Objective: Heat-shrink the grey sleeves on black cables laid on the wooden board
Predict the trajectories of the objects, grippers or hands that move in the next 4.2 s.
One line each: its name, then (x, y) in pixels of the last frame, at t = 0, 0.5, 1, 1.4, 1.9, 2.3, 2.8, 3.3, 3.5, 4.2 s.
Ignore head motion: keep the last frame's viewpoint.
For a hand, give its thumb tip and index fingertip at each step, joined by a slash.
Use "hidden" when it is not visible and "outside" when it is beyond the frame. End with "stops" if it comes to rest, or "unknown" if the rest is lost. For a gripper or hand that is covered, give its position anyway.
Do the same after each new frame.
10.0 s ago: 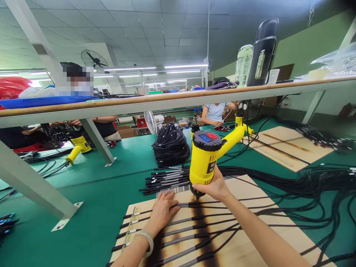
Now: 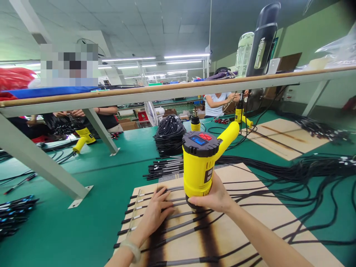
yellow heat gun: (201, 165) (202, 170) (204, 165) (206, 168) (204, 163) (203, 163) (206, 172) (207, 169) (210, 168) (207, 166)
left hand: (172, 209)/(175, 207) (164, 222)/(168, 219) (168, 220)/(170, 217) (168, 215)/(171, 213) (163, 221)/(166, 216) (165, 219)/(169, 216) (168, 220)/(172, 220) (168, 229)/(172, 227) stops
right hand: (190, 200)/(195, 172) (191, 204)/(196, 176) (194, 199)/(199, 173) (194, 198)/(199, 172) (194, 197)/(200, 171) (194, 196)/(200, 171) (192, 211)/(196, 182) (196, 207)/(200, 179) (198, 204)/(201, 176) (198, 202)/(202, 175)

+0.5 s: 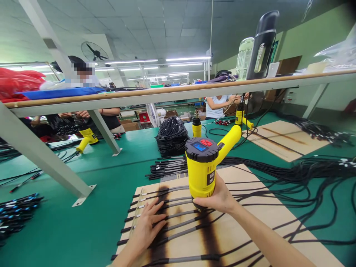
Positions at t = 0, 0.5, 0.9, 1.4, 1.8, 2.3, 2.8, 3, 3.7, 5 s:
yellow heat gun: (204, 169) (205, 164) (208, 167) (205, 162) (204, 162) (207, 171) (209, 167) stops
left hand: (166, 220)/(169, 217) (169, 219)/(172, 216) (170, 213)/(172, 212) (164, 219)/(167, 215) (167, 217)/(170, 215) (170, 218)/(173, 218) (170, 227)/(173, 225) (168, 229)/(172, 226) (169, 228)/(173, 225) (165, 229)/(168, 223)
right hand: (192, 201)/(198, 175) (196, 197)/(200, 171) (196, 196)/(200, 171) (196, 195)/(201, 170) (196, 193)/(201, 170) (194, 208)/(198, 180) (197, 204)/(202, 177) (199, 201)/(202, 175) (199, 199)/(203, 174) (198, 193)/(202, 169)

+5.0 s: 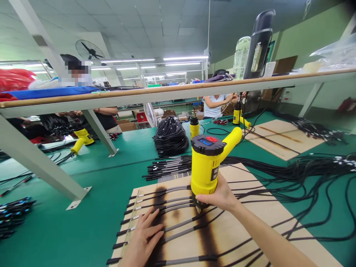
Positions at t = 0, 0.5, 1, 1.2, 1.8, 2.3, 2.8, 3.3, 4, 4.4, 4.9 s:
yellow heat gun: (207, 167) (203, 156) (202, 169) (211, 180) (214, 180) (212, 172) (214, 177) (215, 178) (214, 173) (213, 168) (216, 175)
left hand: (162, 232)/(165, 226) (163, 234)/(166, 228) (164, 223)/(166, 220) (160, 231)/(162, 226) (158, 241)/(161, 234) (158, 244)/(161, 236) (158, 244)/(160, 237) (159, 246)/(161, 238) (159, 247)/(162, 240) (161, 245)/(164, 239) (162, 245)/(166, 238)
right hand: (195, 195)/(199, 170) (193, 186)/(200, 163) (191, 209)/(194, 181) (199, 219)/(200, 188) (202, 216)/(204, 185) (202, 213)/(204, 183) (203, 214)/(205, 183) (203, 213)/(205, 182) (202, 208)/(205, 180) (201, 201)/(204, 175) (202, 209)/(205, 180)

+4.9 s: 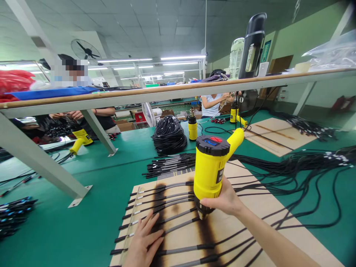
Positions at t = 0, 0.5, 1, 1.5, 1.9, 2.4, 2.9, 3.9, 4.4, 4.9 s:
yellow heat gun: (211, 169) (214, 172) (211, 166) (211, 192) (214, 195) (218, 190) (217, 183) (214, 185) (214, 188) (217, 190)
left hand: (162, 236)/(166, 229) (164, 237)/(168, 230) (162, 240)/(166, 234) (162, 254)/(167, 247) (161, 261)/(166, 252) (168, 247)/(171, 249) (163, 252)/(168, 243) outside/(163, 260) outside/(165, 261) outside/(165, 262)
right hand: (199, 199)/(202, 174) (201, 203)/(204, 176) (200, 198)/(203, 174) (203, 245)/(202, 207) (205, 246)/(205, 208) (205, 237)/(207, 204) (205, 230)/(208, 199) (203, 231)/(207, 199) stops

